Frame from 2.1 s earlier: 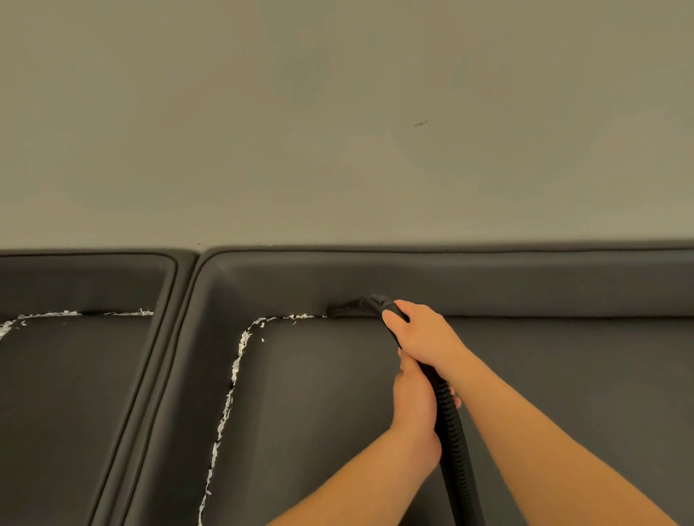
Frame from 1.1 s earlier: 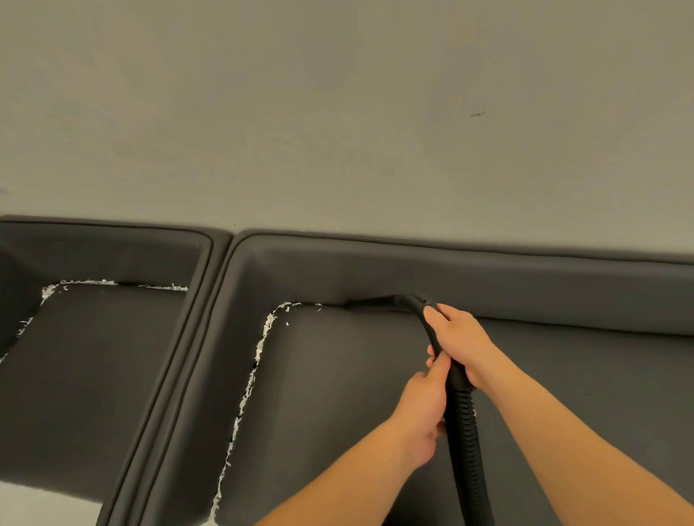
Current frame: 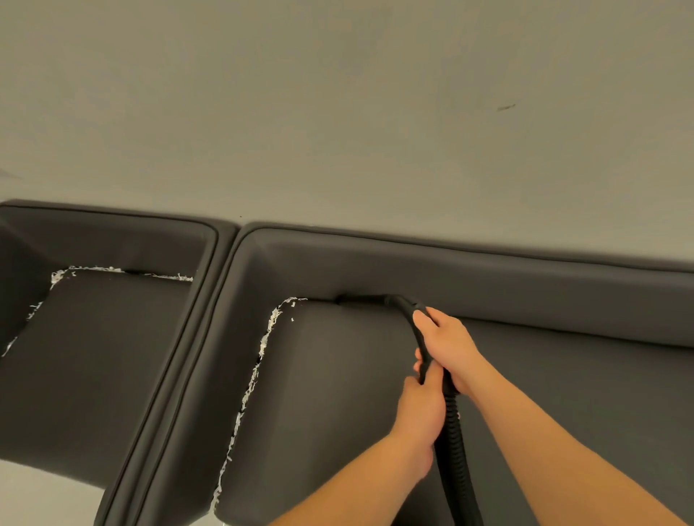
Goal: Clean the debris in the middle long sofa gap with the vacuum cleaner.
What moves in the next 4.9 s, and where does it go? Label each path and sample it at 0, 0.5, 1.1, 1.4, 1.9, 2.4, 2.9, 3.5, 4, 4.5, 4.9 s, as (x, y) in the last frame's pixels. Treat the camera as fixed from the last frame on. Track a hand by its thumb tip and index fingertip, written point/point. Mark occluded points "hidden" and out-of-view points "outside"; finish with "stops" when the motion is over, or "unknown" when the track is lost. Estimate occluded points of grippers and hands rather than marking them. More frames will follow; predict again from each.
vacuum cleaner with black hose and crevice nozzle: (422, 325) (384, 303) (395, 338) (374, 324) (344, 325) (320, 342) (309, 366) (337, 391) (291, 405) (224, 439) (198, 454)
left hand: (441, 354)/(447, 378) (395, 322)/(415, 347) (406, 369)/(415, 390) (394, 356)/(408, 377) (351, 356)/(366, 368) (330, 380)/(350, 386) (328, 412)/(353, 412) (354, 462)/(378, 461) (301, 464)/(320, 470) (212, 501)/(229, 491) (187, 457)/(205, 457)
right hand: (416, 316)/(411, 330) (371, 289)/(375, 305) (391, 334)/(391, 327) (367, 319)/(367, 314) (332, 318)/(340, 307) (309, 338)/(318, 323) (296, 364)/(300, 348) (330, 388)/(337, 363) (280, 403)/(294, 376) (212, 443)/(238, 403) (180, 462)/(205, 418)

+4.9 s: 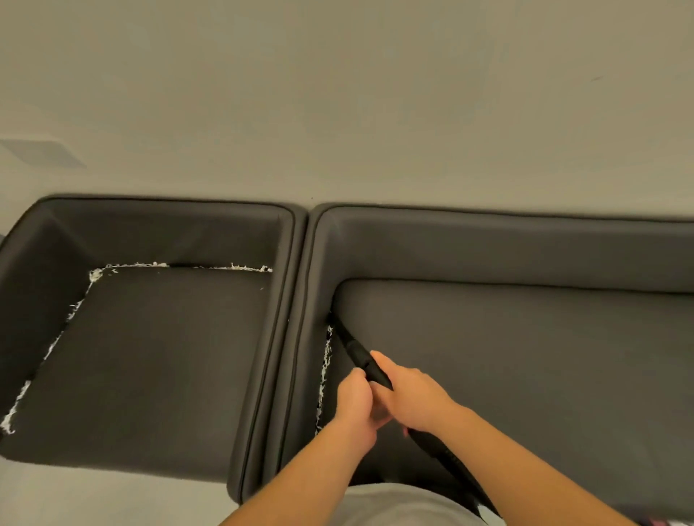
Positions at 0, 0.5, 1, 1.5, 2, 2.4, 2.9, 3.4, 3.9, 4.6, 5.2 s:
vacuum cleaner with black hose and crevice nozzle: (376, 374) (365, 383) (402, 393) (464, 415) (470, 412) (461, 393) (431, 353) (428, 389) (452, 404) (446, 420) (459, 441)
left hand: (366, 378)/(385, 376) (361, 384)/(378, 386) (393, 381)/(402, 383) (449, 399)/(452, 401) (453, 393)/(456, 399) (440, 372)/(440, 386) (413, 330)/(410, 348) (416, 372)/(416, 378) (434, 388)/(426, 393) (423, 405)/(421, 411) (439, 414)/(430, 433)
right hand: (367, 380)/(367, 348) (384, 405)/(359, 367) (394, 396)/(385, 368) (462, 422)/(444, 411) (474, 421)/(449, 391) (464, 410)/(464, 407) (429, 362)/(435, 371) (424, 401)/(439, 402) (452, 422)/(466, 423) (449, 439)/(460, 439) (460, 457)/(471, 462)

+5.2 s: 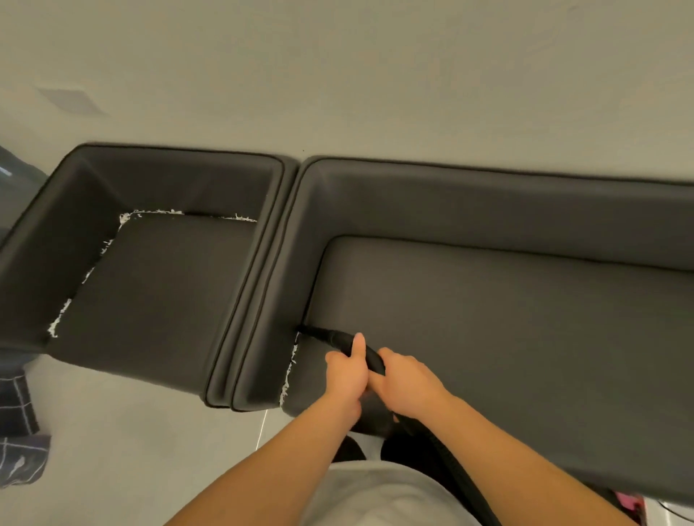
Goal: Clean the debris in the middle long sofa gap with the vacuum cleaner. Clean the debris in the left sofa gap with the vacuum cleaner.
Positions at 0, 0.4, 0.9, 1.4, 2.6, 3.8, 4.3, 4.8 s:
vacuum cleaner with black hose and crevice nozzle: (372, 359) (357, 389) (331, 445) (338, 435) (372, 467) (278, 425) (65, 466) (52, 354)
left hand: (359, 336)/(355, 355) (356, 369)/(357, 379) (331, 426)/(333, 428) (337, 420)/(334, 418) (367, 455)/(364, 451) (280, 433)/(289, 418) (63, 473)/(85, 464) (56, 357)/(67, 363)
right hand: (362, 367)/(375, 375) (342, 399)/(344, 416) (315, 460)/(318, 476) (325, 447)/(329, 450) (357, 486)/(375, 483) (275, 447)/(277, 453) (57, 496)/(54, 494) (32, 373)/(44, 373)

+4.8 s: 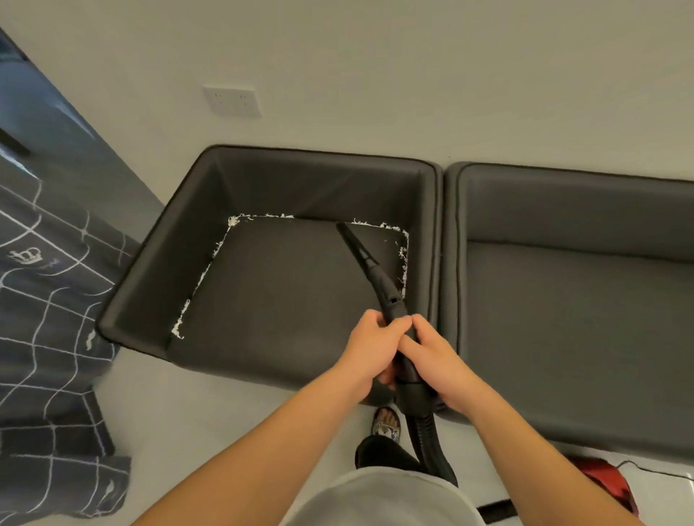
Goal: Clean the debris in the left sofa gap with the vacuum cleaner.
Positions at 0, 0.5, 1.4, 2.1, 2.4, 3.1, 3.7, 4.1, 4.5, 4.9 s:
vacuum cleaner with black hose and crevice nozzle: (397, 314) (312, 313) (244, 424) (319, 506) (321, 495) (325, 478) (331, 408) (322, 369) (323, 342) (330, 327)
left hand: (408, 317)/(397, 326) (318, 314)/(318, 318) (250, 428)/(251, 425) (328, 513)/(326, 493) (328, 498)/(327, 483) (331, 475)/(330, 468) (335, 404)/(336, 409) (327, 362)/(326, 367) (327, 337)/(323, 342) (333, 321)/(332, 324)
right hand: (390, 332)/(390, 334) (295, 327)/(299, 337) (226, 437)/(220, 442) (303, 525)/outside (308, 508)/(308, 512) (308, 511)/(317, 502) (317, 433)/(318, 433) (302, 395)/(316, 388) (302, 360)/(316, 358) (308, 342)/(313, 343)

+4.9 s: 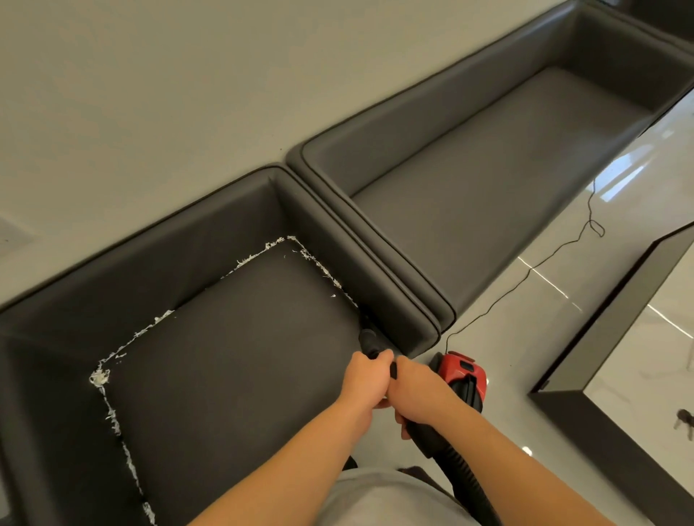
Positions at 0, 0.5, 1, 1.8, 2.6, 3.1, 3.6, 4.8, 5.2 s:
vacuum cleaner with black hose and crevice nozzle: (385, 358) (375, 340) (393, 331) (411, 342) (421, 312) (403, 352) (378, 334) (367, 301) (353, 298)
left hand: (384, 352)/(377, 355) (374, 337)/(370, 340) (396, 332)/(392, 335) (413, 334)/(405, 341) (425, 308)/(423, 320) (410, 350)/(403, 354) (378, 324)/(378, 331) (373, 297)/(374, 307) (362, 292)/(359, 303)
right hand: (387, 387)/(388, 384) (376, 371)/(376, 370) (394, 358)/(397, 348) (417, 361)/(424, 357) (411, 319)/(420, 332) (410, 372)/(417, 361) (381, 347)/(389, 339) (372, 321)/(375, 313) (353, 322)/(360, 309)

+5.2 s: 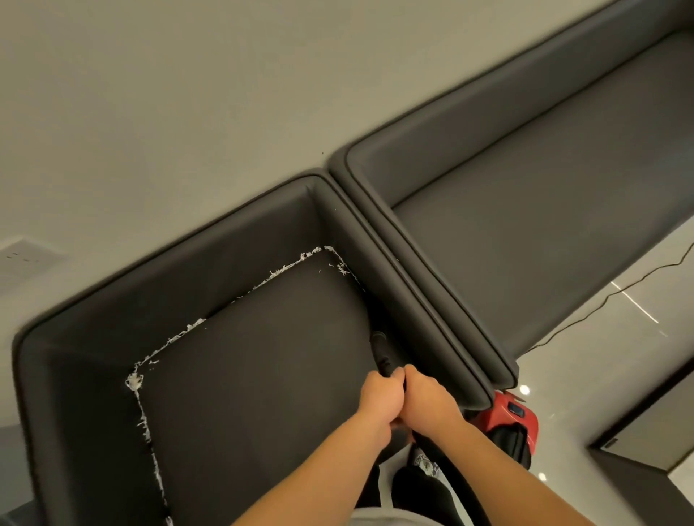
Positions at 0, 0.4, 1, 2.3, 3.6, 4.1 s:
vacuum cleaner with black hose and crevice nozzle: (391, 370) (379, 362) (384, 338) (366, 323) (332, 326) (355, 293)
left hand: (403, 368)/(398, 375) (384, 359)/(374, 361) (392, 342)/(381, 343) (371, 324)/(363, 327) (340, 321)/(338, 327) (345, 300)/(360, 303)
right hand: (388, 404)/(399, 385) (376, 394)/(383, 375) (385, 364)/(392, 358) (373, 357)/(376, 334) (336, 348)/(343, 340) (341, 293)/(360, 305)

